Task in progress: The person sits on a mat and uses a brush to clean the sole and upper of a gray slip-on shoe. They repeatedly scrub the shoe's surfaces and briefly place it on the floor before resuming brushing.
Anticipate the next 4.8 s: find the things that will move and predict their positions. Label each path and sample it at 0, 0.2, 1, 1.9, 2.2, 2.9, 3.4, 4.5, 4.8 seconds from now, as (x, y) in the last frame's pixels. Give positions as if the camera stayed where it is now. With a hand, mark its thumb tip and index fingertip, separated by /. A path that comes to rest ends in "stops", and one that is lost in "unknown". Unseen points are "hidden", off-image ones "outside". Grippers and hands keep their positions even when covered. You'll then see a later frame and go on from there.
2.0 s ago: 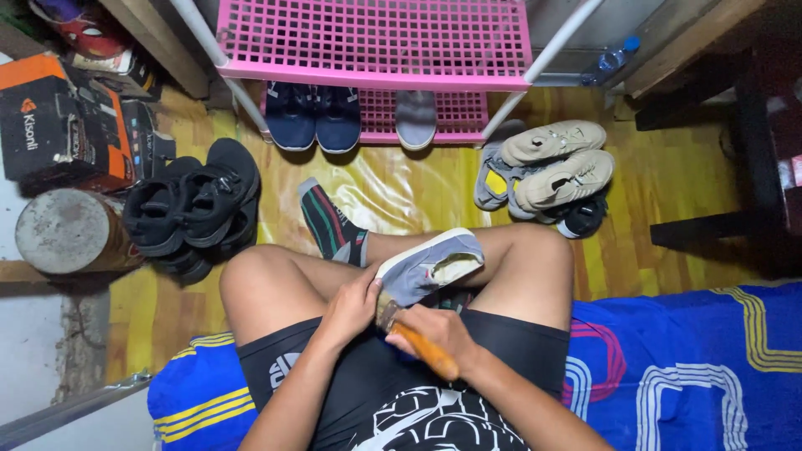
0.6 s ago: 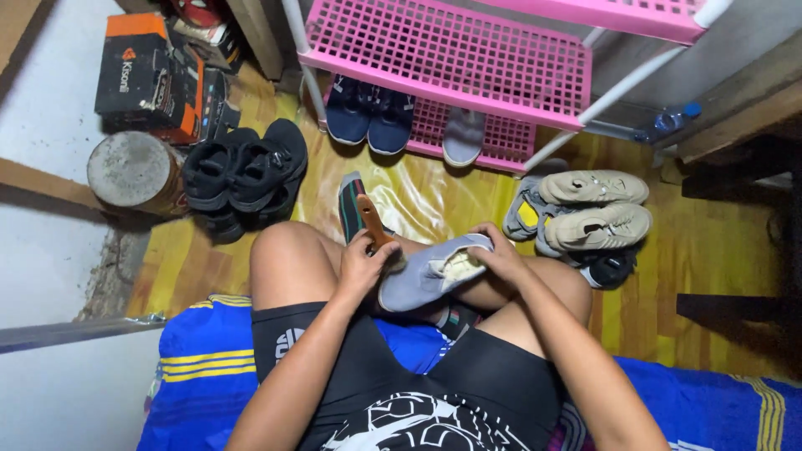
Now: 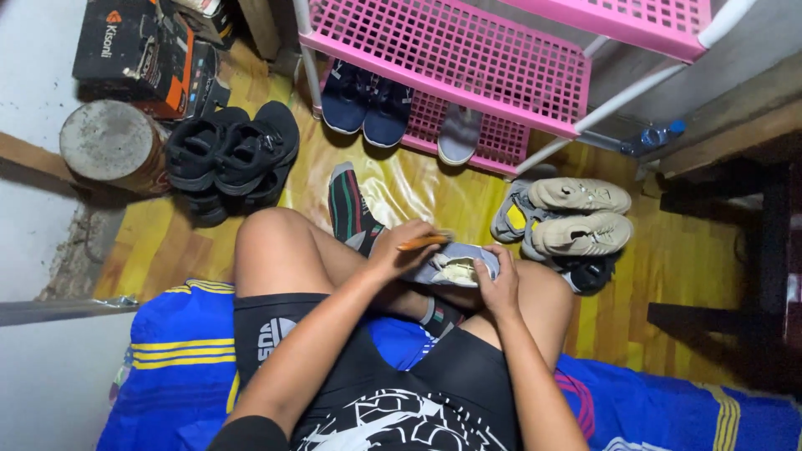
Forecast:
gray slip-on shoe: (449, 267) (437, 262) (437, 259) (443, 260) (441, 258) (440, 258) (445, 261) (433, 256) (433, 257)
wooden-handled paintbrush: (427, 241) (394, 232) (395, 252) (407, 271) (409, 272) (414, 269) (427, 247) (380, 244) (406, 245)
left hand: (440, 247)/(439, 237) (406, 239)/(404, 233) (392, 255)/(403, 248) (405, 267)/(418, 262) (415, 271)/(423, 263) (421, 271)/(430, 261) (423, 246)/(443, 236) (379, 243)/(391, 239) (418, 258)/(413, 253)
right hand: (477, 261)/(486, 247) (477, 258)/(485, 245) (474, 256)/(483, 244) (474, 258)/(483, 245) (473, 256)/(483, 243) (473, 255)/(483, 243) (467, 265)/(475, 250) (464, 268)/(483, 234) (452, 285)/(470, 240)

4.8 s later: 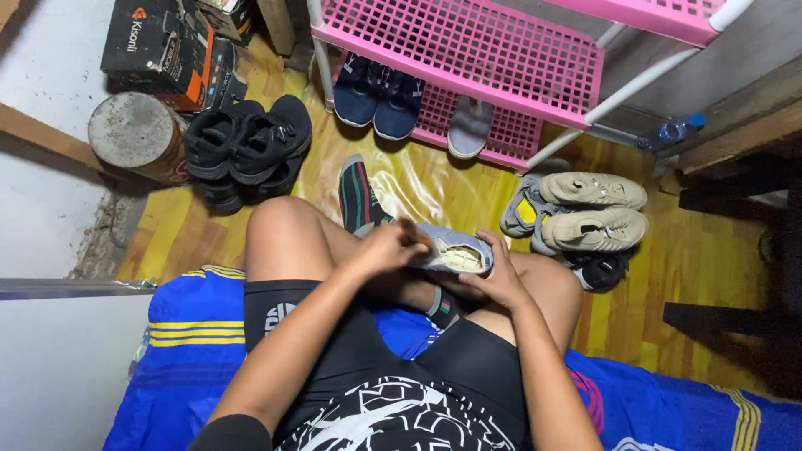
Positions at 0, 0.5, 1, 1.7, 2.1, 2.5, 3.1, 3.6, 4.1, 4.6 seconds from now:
gray slip-on shoe: (441, 249) (441, 246) (448, 248) (443, 251) (437, 246) (437, 247) (458, 248) (466, 250) (436, 244) (438, 248)
wooden-handled paintbrush: (414, 236) (395, 224) (409, 226) (411, 221) (385, 202) (415, 216) (423, 225) (425, 225) (388, 211) (418, 220)
left hand: (424, 248)/(421, 244) (401, 232)/(403, 230) (417, 236)/(417, 232) (423, 230)/(405, 234) (383, 208)/(373, 205) (421, 230)/(408, 232) (439, 225)/(426, 240) (448, 229)/(436, 220) (380, 220)/(380, 214) (413, 234)/(431, 214)
right hand: (460, 277)/(478, 233) (469, 246)/(481, 237) (469, 245)/(481, 236) (466, 247)/(481, 237) (465, 250)/(480, 237) (462, 250)/(477, 239) (477, 231)/(482, 235) (476, 232)/(482, 235) (479, 234)/(482, 238) (468, 239)/(477, 239)

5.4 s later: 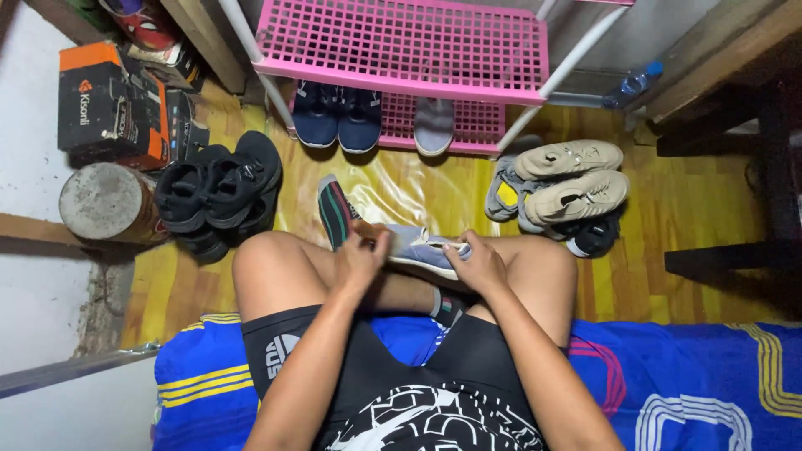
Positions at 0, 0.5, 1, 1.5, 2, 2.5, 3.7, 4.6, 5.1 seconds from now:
gray slip-on shoe: (420, 251) (434, 267) (428, 274) (405, 253) (398, 251) (464, 260) (413, 166) (434, 124) (434, 124)
wooden-handled paintbrush: (373, 233) (386, 248) (318, 198) (372, 219) (331, 198) (318, 207) (319, 222) stops
gray slip-on shoe: (434, 124) (434, 124) (434, 124) (434, 124) (434, 124) (434, 124) (434, 124) (437, 129) (477, 134)
left hand: (385, 234)/(373, 245) (401, 251)/(394, 252) (324, 209)/(317, 200) (396, 220)/(389, 218) (347, 192)/(341, 207) (325, 226)/(313, 215) (411, 236)/(394, 216) (423, 152)/(414, 140) (460, 160)/(454, 146)
right hand: (446, 250)/(458, 245) (440, 265)/(451, 244) (438, 272)/(449, 244) (436, 268)/(446, 232) (446, 255)/(457, 227) (510, 229)/(533, 210) (450, 180)/(453, 175) (434, 154)/(448, 146) (474, 164)/(492, 152)

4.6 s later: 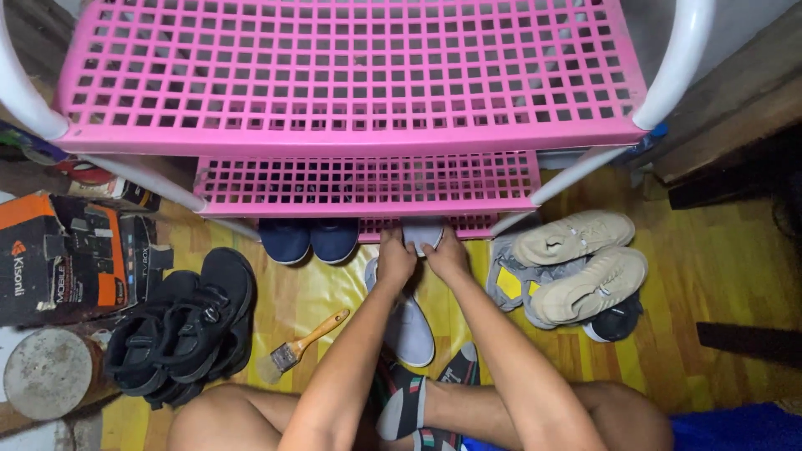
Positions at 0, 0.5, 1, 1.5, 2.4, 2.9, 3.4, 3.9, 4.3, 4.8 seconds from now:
gray slip-on shoe: (409, 321) (409, 321) (409, 321) (405, 316) (425, 331) (419, 323) stops
wooden-handled paintbrush: (301, 347) (301, 347) (301, 347) (301, 347) (301, 347) (304, 338) (331, 324) (435, 341) (507, 331) (518, 227)
gray slip-on shoe: (422, 231) (468, 229) (470, 221) stops
left hand: (411, 242)/(400, 226) (453, 245)/(446, 228) (459, 245)/(446, 220) (378, 321)/(362, 300) (418, 350)/(401, 320) (317, 326)/(315, 307) (318, 325)/(318, 324) (427, 344)/(423, 342) (402, 318)/(401, 311) (377, 317)/(384, 297)
right hand: (423, 246)/(439, 231) (469, 248)/(488, 230) (469, 246)/(481, 230) (412, 337)/(424, 310) (448, 342)/(455, 325) (451, 348)/(452, 331) (452, 336)/(453, 321) (421, 348)/(418, 323) (505, 325)/(502, 320) (512, 237)/(505, 216)

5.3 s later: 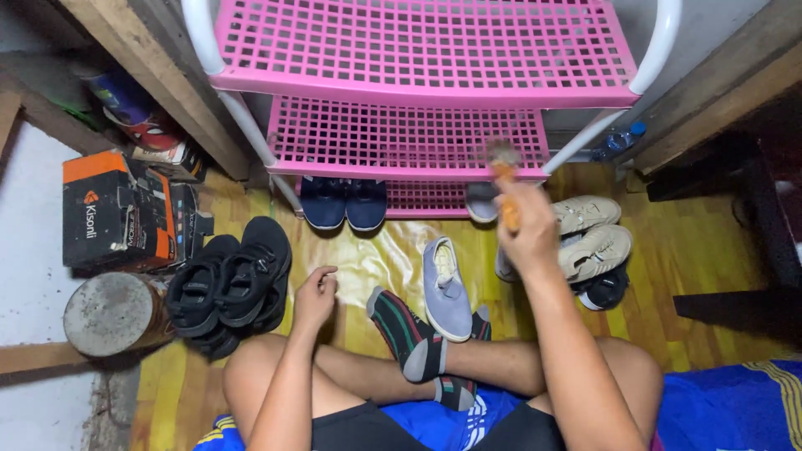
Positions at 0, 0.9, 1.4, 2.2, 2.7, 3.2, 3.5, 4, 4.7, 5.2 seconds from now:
wooden-handled paintbrush: (505, 184) (365, 206) (349, 179) (377, 187) (443, 198) (514, 191) (459, 199) (450, 209) (368, 213) (559, 215)
left hand: (331, 279)/(336, 269) (328, 283)/(336, 275) (271, 329)/(279, 324) (276, 321)/(282, 319) stops
right hand: (499, 199)/(494, 185) (369, 226)/(359, 210) (353, 204)/(348, 185) (380, 215)/(375, 192) (433, 219)/(435, 208) (508, 199)/(508, 194) (460, 207)/(457, 206) (456, 214)/(453, 214) (371, 230)/(365, 223) (547, 231)/(544, 225)

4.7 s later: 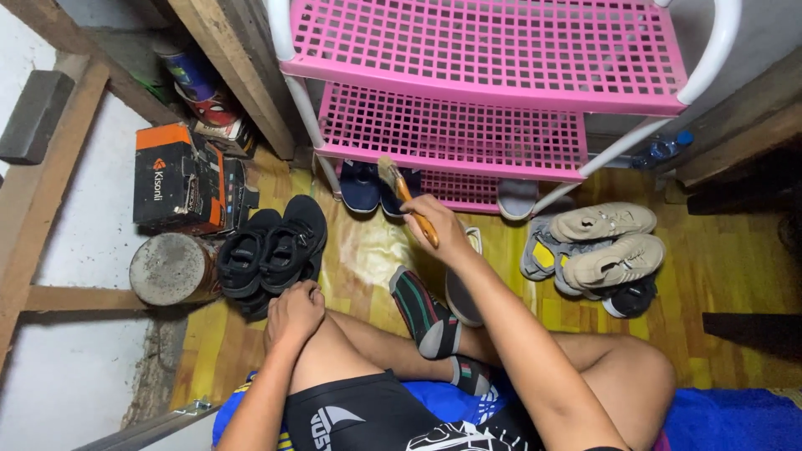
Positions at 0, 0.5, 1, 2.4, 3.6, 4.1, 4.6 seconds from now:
wooden-handled paintbrush: (407, 202) (593, 219) (413, 204) (588, 169) (575, 165) (344, 153) (256, 134)
left hand: (315, 293)/(319, 290) (316, 292)/(320, 293) (313, 293)/(316, 291) (317, 293)/(320, 291) (600, 160)/(611, 140) (358, 145)/(348, 122) (268, 118)/(258, 103)
right hand: (408, 218)/(402, 211) (579, 234)/(576, 228) (413, 222)/(408, 214) (561, 193)/(568, 187) (529, 311)/(525, 309) (533, 318)/(529, 318) (538, 321)/(532, 319)

